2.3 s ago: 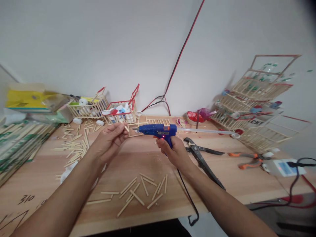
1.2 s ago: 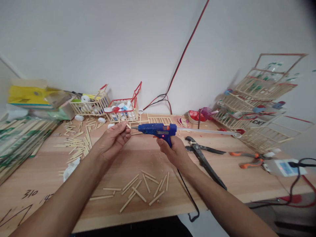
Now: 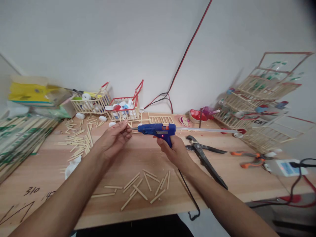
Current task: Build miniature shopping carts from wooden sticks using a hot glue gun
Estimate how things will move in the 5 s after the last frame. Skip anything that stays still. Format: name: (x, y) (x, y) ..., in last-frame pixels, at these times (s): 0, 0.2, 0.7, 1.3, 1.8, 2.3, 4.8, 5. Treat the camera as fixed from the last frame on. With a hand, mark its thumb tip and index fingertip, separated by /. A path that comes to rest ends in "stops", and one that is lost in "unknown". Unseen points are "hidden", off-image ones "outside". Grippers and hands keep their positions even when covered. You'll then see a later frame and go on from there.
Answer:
blue hot glue gun: (158, 130) (159, 129) (160, 129) (158, 130) (160, 128) (161, 128) (251, 156) (251, 155)
left hand: (130, 122)/(126, 124) (130, 122)/(127, 125) (132, 123)/(128, 126) (131, 122)/(128, 125) (131, 122)/(129, 125) (132, 123)/(129, 125) (144, 132)/(140, 132) (143, 132)/(139, 132)
right hand: (157, 139)/(154, 140) (157, 138)/(155, 140) (158, 138)/(157, 141) (157, 139)/(155, 139) (159, 136)/(158, 141) (159, 137)/(158, 141) (251, 161)/(260, 175) (267, 160)/(273, 171)

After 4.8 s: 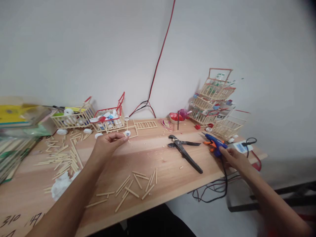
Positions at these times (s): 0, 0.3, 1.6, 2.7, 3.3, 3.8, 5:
wooden ladder-like frame with a few rungs: (124, 132) (124, 132) (124, 132) hidden (128, 130) (133, 131) (134, 132)
short wooden stick: hidden hidden (130, 136) (139, 134) (139, 132) (137, 131) (134, 134)
left hand: (130, 137)/(126, 138) (129, 137)/(125, 138) (134, 144)/(127, 147) unknown
right hand: (217, 148)/(224, 157) (225, 144)/(230, 152) (131, 144)/(132, 144) (137, 133)/(140, 136) (139, 130)/(140, 132) (138, 130)/(138, 132) (135, 132)/(136, 134)

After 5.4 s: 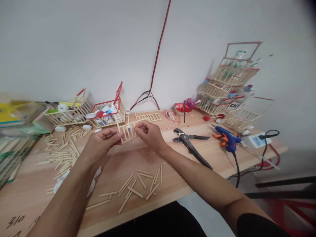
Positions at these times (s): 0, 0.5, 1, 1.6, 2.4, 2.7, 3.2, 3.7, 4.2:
left hand: (126, 134)/(124, 134) (126, 134)/(124, 135) (126, 134)/(124, 136) (124, 133)/(121, 135) (126, 134)/(123, 135) (126, 134)/(123, 135) (122, 133)/(119, 133) (117, 133)/(115, 131) (117, 132)/(114, 131)
right hand: (136, 129)/(137, 130) (136, 130)/(137, 131) (136, 129)/(137, 131) (139, 126)/(138, 130) (136, 130)/(137, 135) (136, 130)/(138, 135) (148, 118)/(146, 123) (151, 115)/(151, 125) (146, 122)/(145, 128)

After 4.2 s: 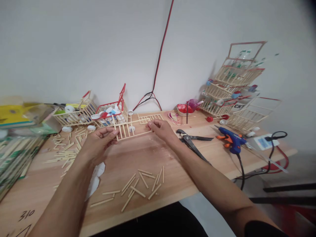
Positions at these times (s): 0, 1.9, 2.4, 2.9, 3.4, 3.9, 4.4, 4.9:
wooden ladder-like frame with a few rungs: (133, 129) (124, 130) stops
short wooden stick: (132, 129) (123, 130) stops
short wooden stick: (163, 174) (163, 174) (163, 174) (162, 175) (154, 157) (147, 142) (142, 135) (141, 130)
bunch of short wooden sticks: (138, 186) (138, 186) (138, 186) (138, 186) (144, 185) (131, 162) (124, 168) (124, 168)
left hand: (120, 132)/(117, 132) (99, 131)/(99, 131) (103, 131)/(109, 131) (115, 126)/(121, 125) (155, 189)/(154, 179) (138, 151)/(139, 147) (139, 135)/(136, 137) (136, 135)/(133, 139)
right hand: (149, 123)/(147, 128) (147, 125)/(144, 122) (154, 162)/(150, 166) (164, 177)/(160, 176) (157, 166)/(157, 163) (150, 146)/(152, 150) (142, 140)/(144, 143) (140, 133)/(142, 135)

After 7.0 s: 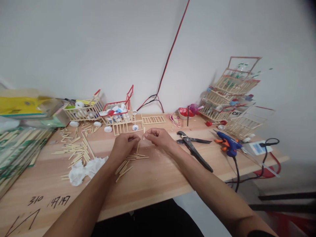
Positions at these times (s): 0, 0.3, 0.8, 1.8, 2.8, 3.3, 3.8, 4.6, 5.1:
blue hot glue gun: (230, 143) (230, 143) (230, 143) (239, 138) (166, 118) (157, 124) (156, 126) (157, 124) (162, 121)
short wooden stick: (144, 133) (144, 133) (137, 128) (141, 131) (140, 130) (146, 135) (152, 140) (152, 139) (142, 130)
left hand: (142, 139)/(141, 141) (143, 135)/(143, 134) (140, 129)/(138, 129) (145, 132)/(142, 134) (141, 128)/(143, 130) (154, 140)/(151, 147) (153, 140)/(153, 144) (152, 140)/(150, 148) (141, 131)/(141, 131)
right hand: (144, 135)/(146, 138) (144, 136)/(145, 139) (170, 128)/(166, 132) (243, 148)/(235, 149) (160, 126)/(158, 127) (154, 136)/(154, 135) (154, 137)/(155, 136) (155, 137)/(156, 138) (162, 128)/(159, 136)

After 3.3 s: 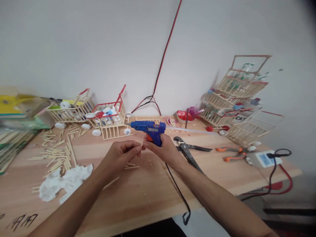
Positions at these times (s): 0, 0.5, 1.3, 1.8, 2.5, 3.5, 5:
short wooden stick: (135, 142) (142, 148) (142, 147) (131, 136) (124, 133) stops
left hand: (143, 148)/(141, 156) (143, 149)/(144, 153) (142, 148)/(139, 157) (129, 137)/(130, 137) (124, 135)/(123, 133) stops
right hand: (144, 143)/(145, 141) (145, 144)/(146, 143) (144, 145)/(146, 146) (153, 135)/(150, 143) (154, 139)/(153, 149) (152, 139)/(154, 148) (152, 140)/(156, 149)

